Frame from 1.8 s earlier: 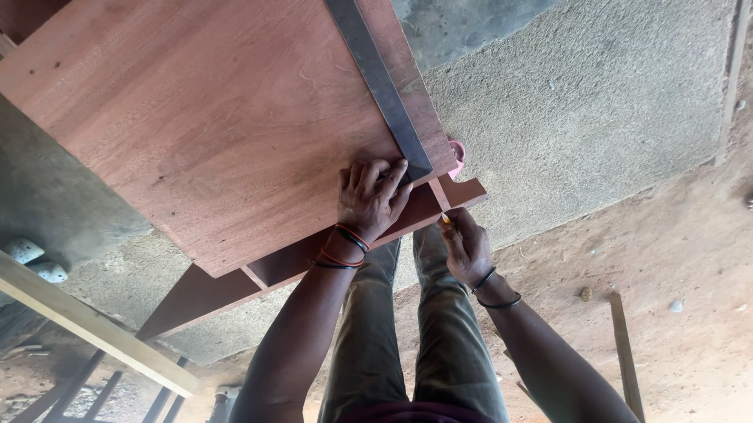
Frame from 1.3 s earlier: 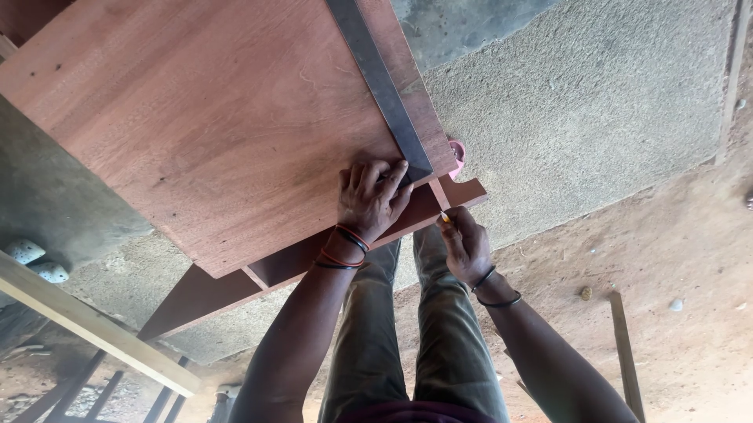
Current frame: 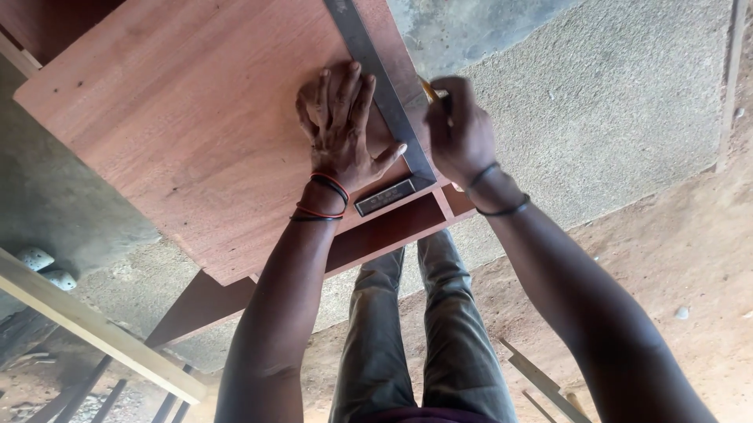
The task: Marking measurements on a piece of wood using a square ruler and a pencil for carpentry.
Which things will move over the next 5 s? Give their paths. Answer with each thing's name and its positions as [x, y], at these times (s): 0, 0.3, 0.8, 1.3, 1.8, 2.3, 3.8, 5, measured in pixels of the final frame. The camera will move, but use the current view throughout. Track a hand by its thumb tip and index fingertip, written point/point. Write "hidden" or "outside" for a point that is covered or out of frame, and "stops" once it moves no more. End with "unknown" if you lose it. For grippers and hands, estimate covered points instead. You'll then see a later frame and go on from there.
metal try square: [382, 88] [376, 82] [375, 79] [378, 83] [378, 88] [381, 90] [301, 195] [184, 205]
yellow pencil: [429, 92] [384, 57] [390, 79] [432, 165] [415, 100] [383, 67] hidden [192, 192]
left hand: [403, 144]/[367, 75] [403, 143]/[365, 76] [403, 141]/[366, 76] [406, 141]/[367, 73] [405, 143]/[365, 76] [405, 143]/[366, 77] [324, 263]/[315, 256] [229, 262]/[246, 247]
right hand: [438, 100]/[439, 85] [389, 67]/[395, 50] [400, 94]/[398, 87] [437, 177]/[438, 171] [417, 105]/[416, 93] [391, 81]/[389, 66] [552, 245]/[546, 248] [198, 197]/[190, 189]

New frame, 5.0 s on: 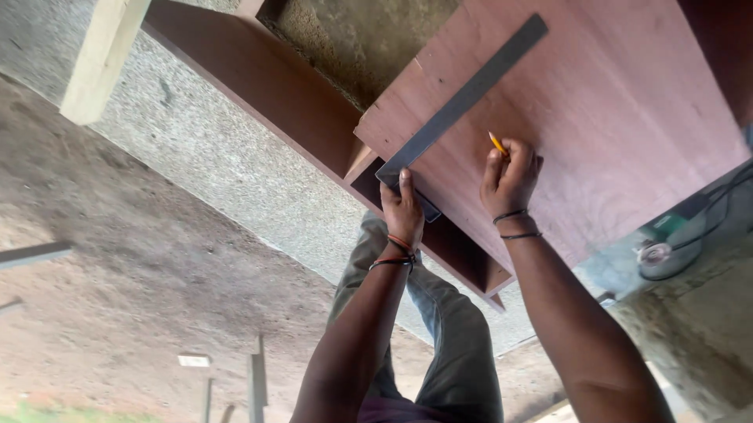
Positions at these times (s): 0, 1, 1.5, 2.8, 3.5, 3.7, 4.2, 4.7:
metal try square: [453, 109] [480, 116] [480, 115] [482, 115] [475, 117] [480, 113] [487, 104] [464, 123]
yellow pencil: [498, 145] [505, 162] [505, 159] [506, 160] [446, 141] [407, 152] [410, 149] [486, 94]
left hand: [403, 171]/[405, 169] [424, 165]/[419, 161] [425, 167]/[420, 166] [426, 168]/[422, 167] [424, 169]/[419, 167] stops
right hand: [494, 152]/[502, 144] [498, 160]/[504, 153] [498, 162]/[505, 155] [500, 162]/[506, 155] [465, 136]/[456, 124] [425, 148]/[407, 143] [428, 145]/[415, 144] [505, 89]/[496, 89]

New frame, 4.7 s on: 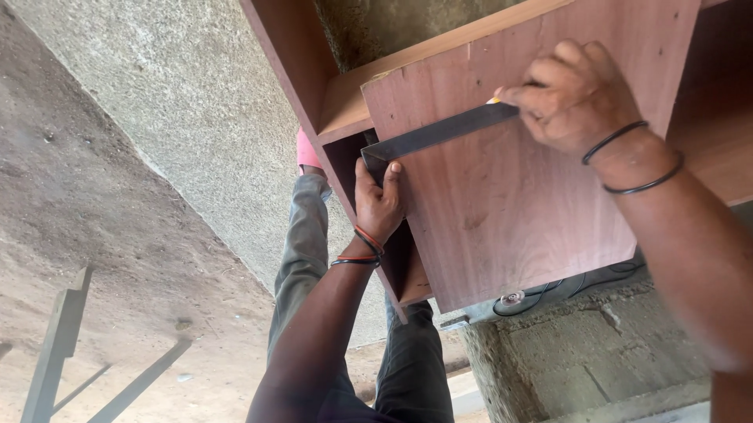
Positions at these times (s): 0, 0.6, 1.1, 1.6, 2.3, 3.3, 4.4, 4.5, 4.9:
metal try square: [459, 125] [461, 123] [491, 109] [459, 122] [465, 119] [543, 82] [547, 84] [548, 84] [553, 83]
yellow pencil: [495, 100] [598, 62] [392, 126] [448, 113] [687, 45] [680, 57] [679, 73] stops
left hand: [396, 163]/[389, 159] [391, 164]/[384, 157] [396, 163]/[388, 156] [395, 163]/[387, 155] [394, 166]/[387, 161] [471, 137]/[429, 119] [467, 134]/[433, 125] stops
right hand: [517, 101]/[508, 99] [628, 67]/[616, 62] [415, 122]/[402, 119] [462, 114]/[460, 111] [688, 70]/[676, 67] [630, 45]/[681, 26] [646, 45]/[670, 75] [648, 44]/[669, 75] [654, 42]/[671, 73]

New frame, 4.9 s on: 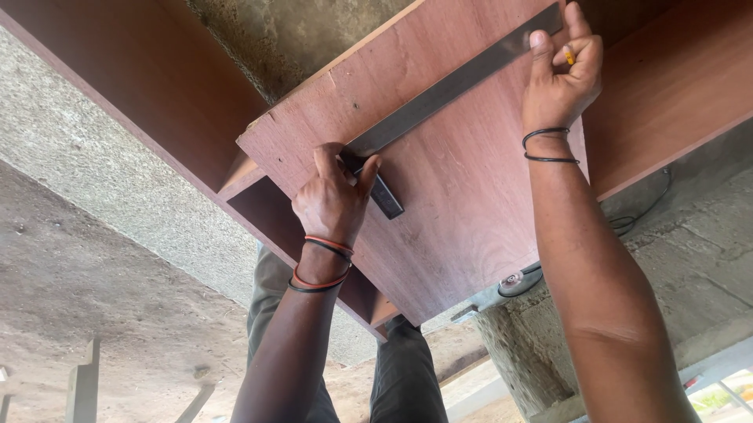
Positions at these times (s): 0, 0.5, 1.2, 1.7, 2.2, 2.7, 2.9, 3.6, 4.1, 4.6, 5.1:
left hand: [375, 159]/[337, 153] [382, 160]/[345, 146] [378, 154]/[341, 145] [378, 154]/[341, 144] [380, 154]/[344, 144] [389, 157]/[349, 137] stops

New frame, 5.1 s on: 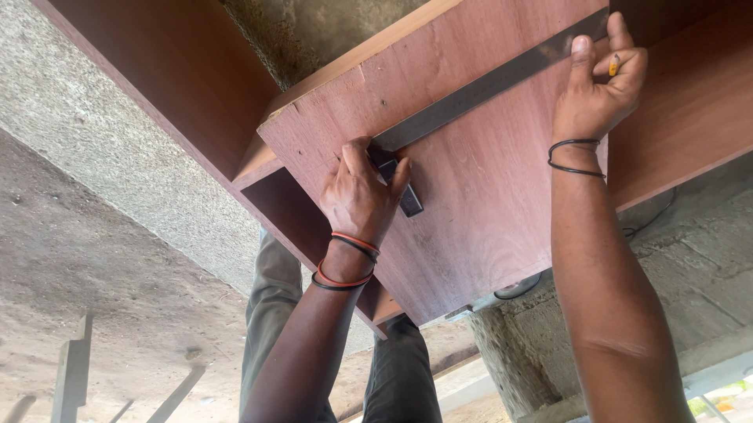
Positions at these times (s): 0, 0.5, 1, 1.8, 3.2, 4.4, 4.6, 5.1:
metal try square: [476, 93] [475, 95] [475, 95] [475, 90] [443, 108] [449, 100] [448, 98] [454, 95]
yellow pencil: [614, 66] [613, 68] [612, 66] [623, 63] [434, 100] [452, 70] [448, 80] [439, 78]
left hand: [407, 165]/[368, 144] [406, 165]/[367, 146] [406, 166]/[367, 147] [469, 179]/[440, 130] [487, 157]/[490, 120] [474, 150]/[478, 101] stops
right hand: [581, 40]/[601, 67] [581, 40]/[600, 67] [581, 39]/[600, 67] [611, 44]/[606, 55] [446, 96]/[441, 89] [471, 55]/[474, 45] [461, 66]/[462, 62] unknown

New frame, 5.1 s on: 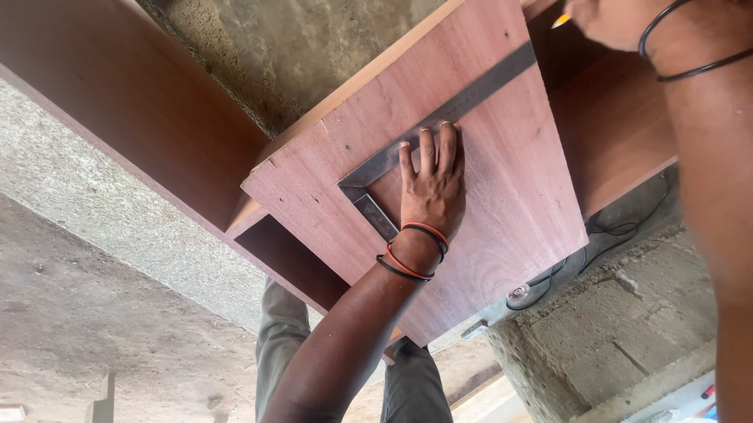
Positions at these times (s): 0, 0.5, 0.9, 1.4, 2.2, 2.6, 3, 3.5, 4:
metal try square: [433, 123] [431, 125] [433, 126] [444, 125] [331, 279] [424, 360] [500, 386] [651, 361] [694, 305]
yellow pencil: [418, 110] [410, 109] [433, 109] [589, 27] [590, 336] [491, 405] hidden hidden hidden
left hand: [454, 170]/[452, 125] [461, 169]/[457, 128] [461, 172]/[456, 129] [458, 176]/[454, 127] [364, 312]/[351, 309] [420, 408]/[411, 411] outside [421, 373]/[411, 362] [474, 369]/[465, 361]

